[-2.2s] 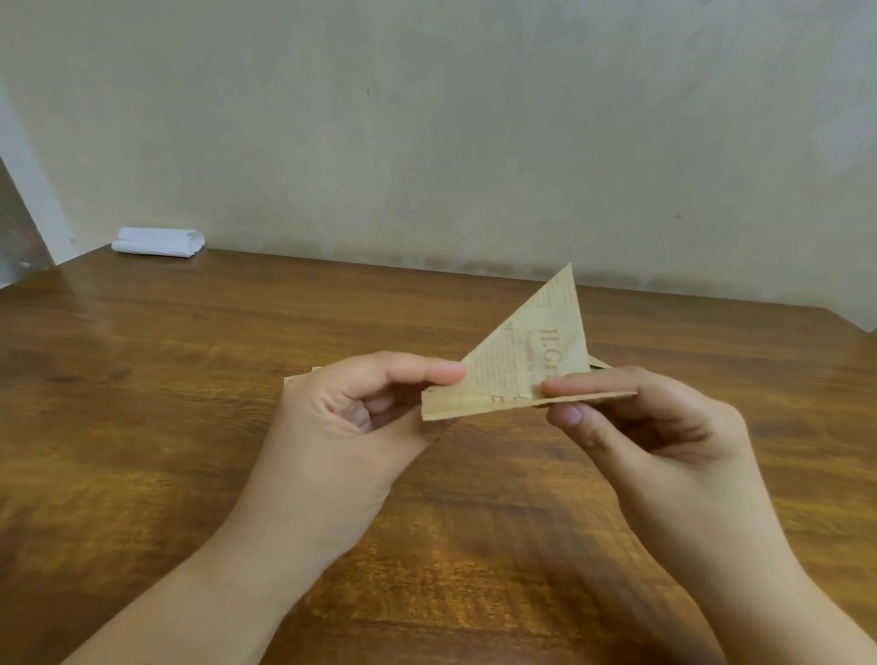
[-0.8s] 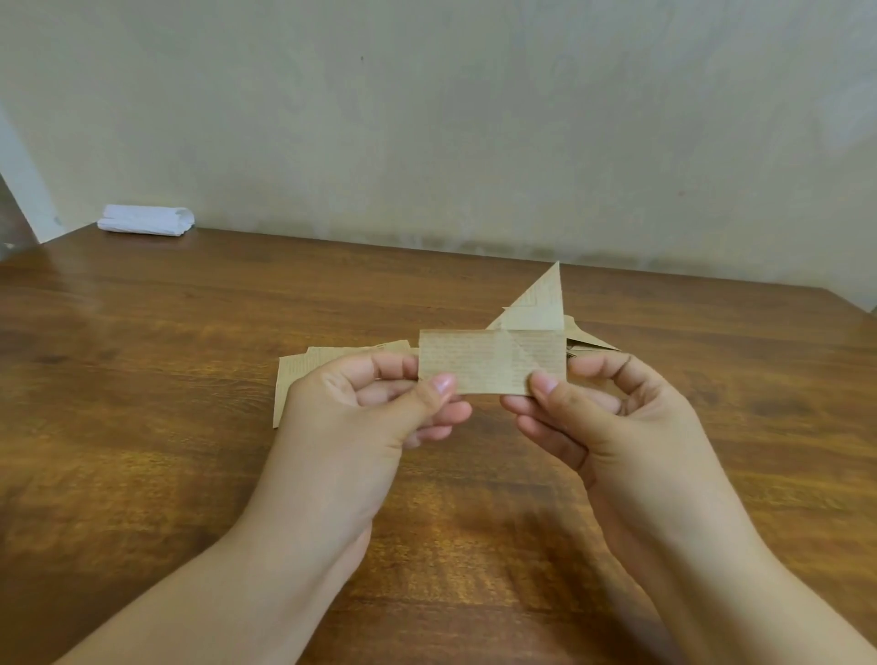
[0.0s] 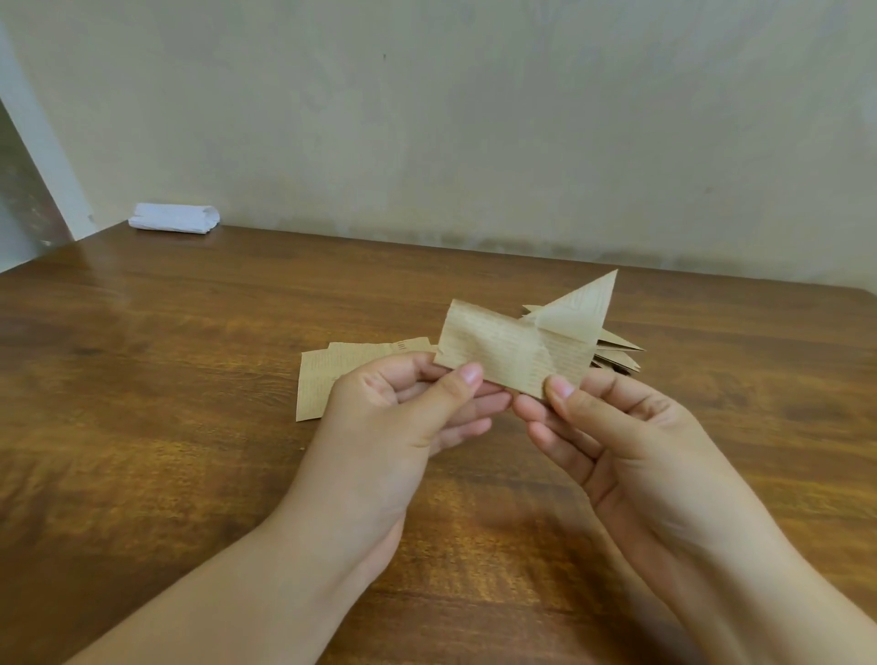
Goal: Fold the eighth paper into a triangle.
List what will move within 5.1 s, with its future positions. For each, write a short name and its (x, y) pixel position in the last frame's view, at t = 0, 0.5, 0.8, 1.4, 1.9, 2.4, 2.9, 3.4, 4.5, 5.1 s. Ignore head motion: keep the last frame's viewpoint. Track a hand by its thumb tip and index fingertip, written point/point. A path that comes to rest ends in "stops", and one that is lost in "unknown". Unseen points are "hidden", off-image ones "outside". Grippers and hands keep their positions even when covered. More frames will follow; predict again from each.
brown printed paper with red lettering: (526, 346) (536, 386) (540, 387) (506, 372) (529, 404) (506, 446) (499, 442) (497, 483) (548, 375) (527, 496)
left hand: (485, 370)/(492, 365) (489, 386)/(500, 375) (486, 382)/(496, 382) (458, 367)/(468, 381) (536, 408)/(477, 300) (509, 396)/(511, 406) (500, 389)/(491, 404) (503, 415)/(492, 439) (471, 387)/(476, 403) (528, 522)/(517, 517)
right hand: (555, 397)/(533, 381) (564, 375)/(550, 369) (564, 371)/(550, 369) (528, 402)/(569, 356) (523, 413)/(521, 418) (498, 435)/(506, 436) (526, 423)/(524, 459) (520, 429)/(501, 434) (617, 384)/(615, 401) (544, 543)/(531, 545)

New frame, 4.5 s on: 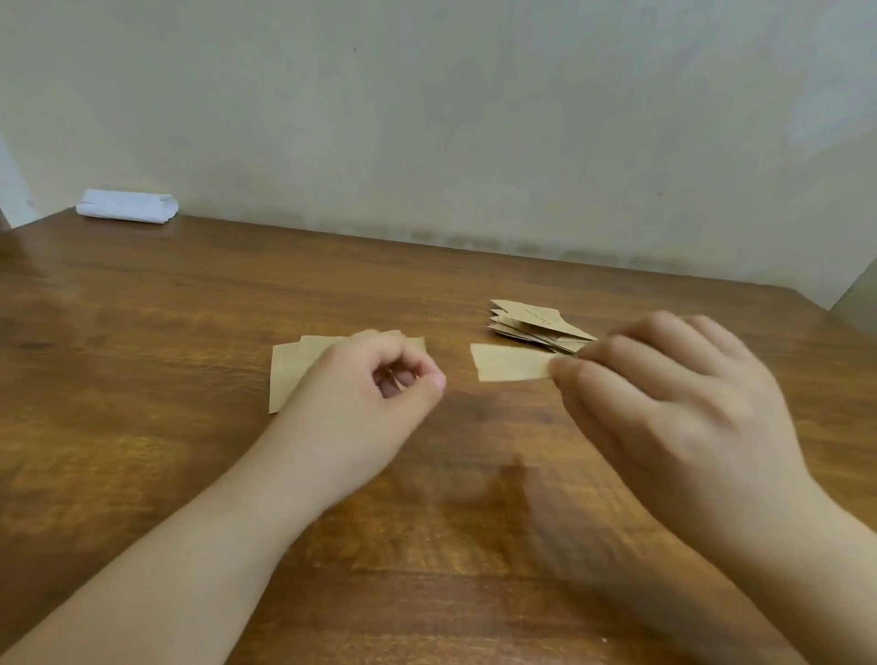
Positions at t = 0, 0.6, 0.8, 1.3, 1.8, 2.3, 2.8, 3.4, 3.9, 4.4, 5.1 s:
brown printed paper with red lettering: (518, 362) (499, 475) (493, 490) (498, 493) (501, 493) (473, 495) (502, 497) (503, 494) (503, 489) (516, 445) (529, 349)
left hand: (446, 374)/(451, 389) (500, 499)/(489, 495) (496, 524)/(486, 490) (494, 522)/(499, 478) (492, 522)/(524, 472) (478, 525)/(503, 473) (475, 525)/(524, 473) (472, 525)/(526, 472) (466, 533)/(520, 451) (446, 432)/(472, 400) (502, 409)/(529, 422)
right hand: (580, 369)/(578, 384) (514, 517)/(502, 520) (512, 524)/(497, 510) (508, 465)/(519, 472) (509, 469)/(530, 456) (451, 535)/(483, 525) (510, 518)/(529, 517) (543, 506)/(562, 514) (559, 471)/(572, 471) (525, 468)/(521, 466) (525, 448)/(516, 430)

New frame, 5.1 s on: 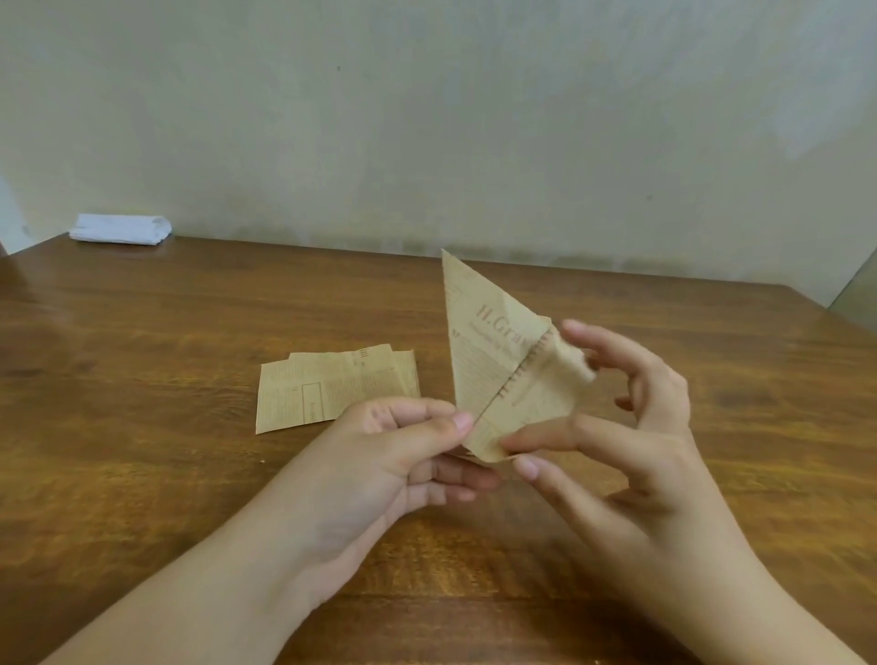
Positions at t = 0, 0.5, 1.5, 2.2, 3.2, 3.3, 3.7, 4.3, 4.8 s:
brown printed paper with red lettering: (507, 363) (513, 361) (505, 377) (494, 407) (488, 473) (489, 474) (489, 474) (483, 465) (493, 481)
left hand: (482, 425)/(511, 438) (508, 448)/(523, 472) (532, 485)/(529, 487) (505, 483)/(509, 494) (492, 519)/(478, 510) (490, 520)/(480, 506) (492, 518)/(493, 513) (486, 513)/(482, 521) (481, 520)/(481, 526)
right hand: (505, 466)/(495, 447) (547, 432)/(530, 430) (521, 437)/(537, 441) (509, 451)/(523, 439) (481, 512)/(505, 527) (477, 515)/(505, 523) (475, 516)/(507, 525) (458, 528)/(480, 531) (502, 521)/(520, 531)

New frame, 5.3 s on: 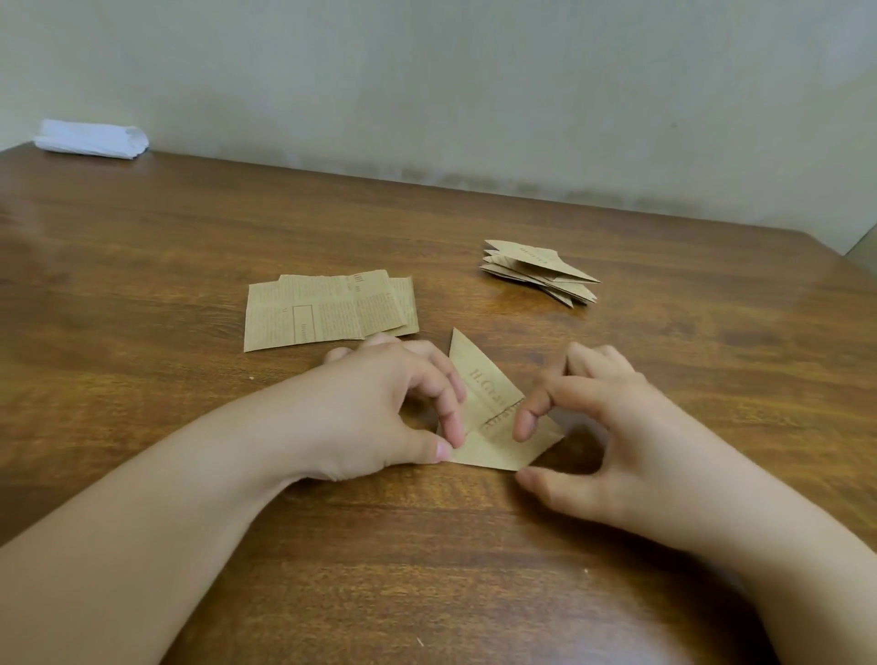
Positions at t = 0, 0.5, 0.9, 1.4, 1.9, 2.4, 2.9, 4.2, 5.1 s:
brown printed paper with red lettering: (493, 415) (479, 400) (453, 401) (485, 416) (484, 428) (510, 439) (549, 431) (514, 403) (533, 335)
left hand: (464, 455)/(470, 446) (450, 440)/(455, 434) (455, 437)/(450, 456) (453, 470)/(437, 433) (451, 471)/(446, 442) (472, 415)/(457, 412) (492, 411)/(475, 413) (459, 446)/(473, 422) (450, 381)/(449, 383)
right hand: (521, 490)/(505, 436) (497, 493)/(449, 434) (472, 410)/(465, 421) (444, 438)/(472, 390) (502, 425)/(516, 423) (495, 462)/(445, 382) (495, 471)/(464, 369) (511, 415)/(527, 426) (547, 385)/(556, 372)

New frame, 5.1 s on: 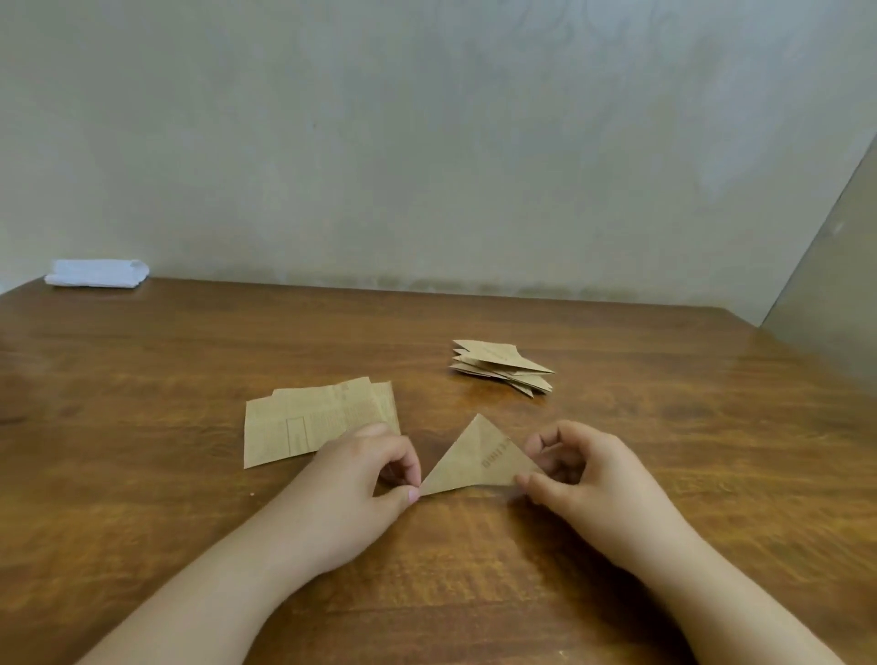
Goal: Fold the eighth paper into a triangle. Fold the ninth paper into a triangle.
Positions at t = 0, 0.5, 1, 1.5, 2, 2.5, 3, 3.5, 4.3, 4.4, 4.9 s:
brown printed paper with red lettering: (480, 459) (499, 361) stops
brown printed paper with a box outline: (310, 418) (356, 400) (358, 414) (395, 446) (407, 437) (419, 384) (430, 356) (430, 369) (433, 367) (434, 368) (424, 471)
remaining brown paper sheets: (388, 406) (388, 406) (394, 422) (413, 480) (409, 451) (409, 451) (409, 451) (409, 451) (409, 451) (409, 451) hidden
left hand: (430, 479)/(429, 482) (361, 414)/(363, 404) (370, 419)/(361, 382) (417, 465)/(408, 418) (408, 456)/(419, 436) (367, 406)/(372, 346) (407, 415)/(428, 334) (415, 434)/(429, 401) (446, 417)/(403, 421) (440, 415)/(407, 430) (456, 455)/(434, 407)
right hand: (513, 475)/(519, 463) (535, 368)/(518, 364) (466, 382)/(468, 349) (423, 465)/(411, 413) (433, 468)/(414, 454) (490, 410)/(477, 390) (508, 405)/(496, 370) (514, 411)/(501, 390) (504, 378)/(515, 400) (507, 378)/(515, 398) (470, 433)/(495, 437)

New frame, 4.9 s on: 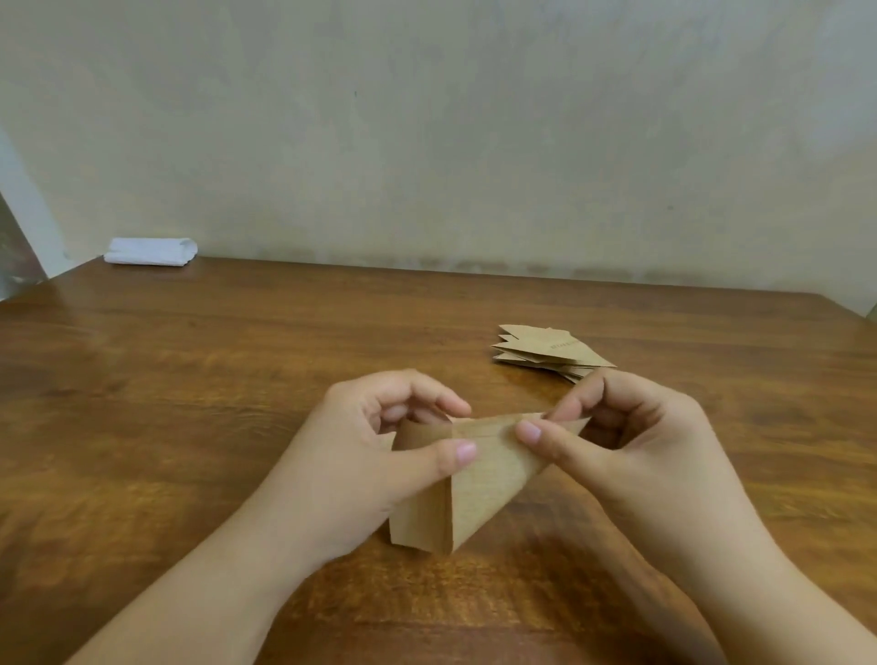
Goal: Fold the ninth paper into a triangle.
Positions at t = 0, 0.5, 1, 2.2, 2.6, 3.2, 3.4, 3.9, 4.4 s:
left hand: (504, 462)/(478, 405) (484, 447)/(485, 408) (488, 449)/(498, 404) (491, 421)/(478, 400) (470, 419)/(482, 398) (474, 426)/(478, 392) (478, 425)/(478, 388) (484, 438)/(492, 404) (483, 443)/(494, 396)
right hand: (523, 439)/(551, 443) (499, 446)/(491, 419) (549, 408)/(533, 416) (562, 392)/(545, 400) (569, 388)/(560, 400) (556, 408)/(532, 407) (527, 434)/(505, 436) (532, 430)/(511, 429) (519, 430)/(506, 432)

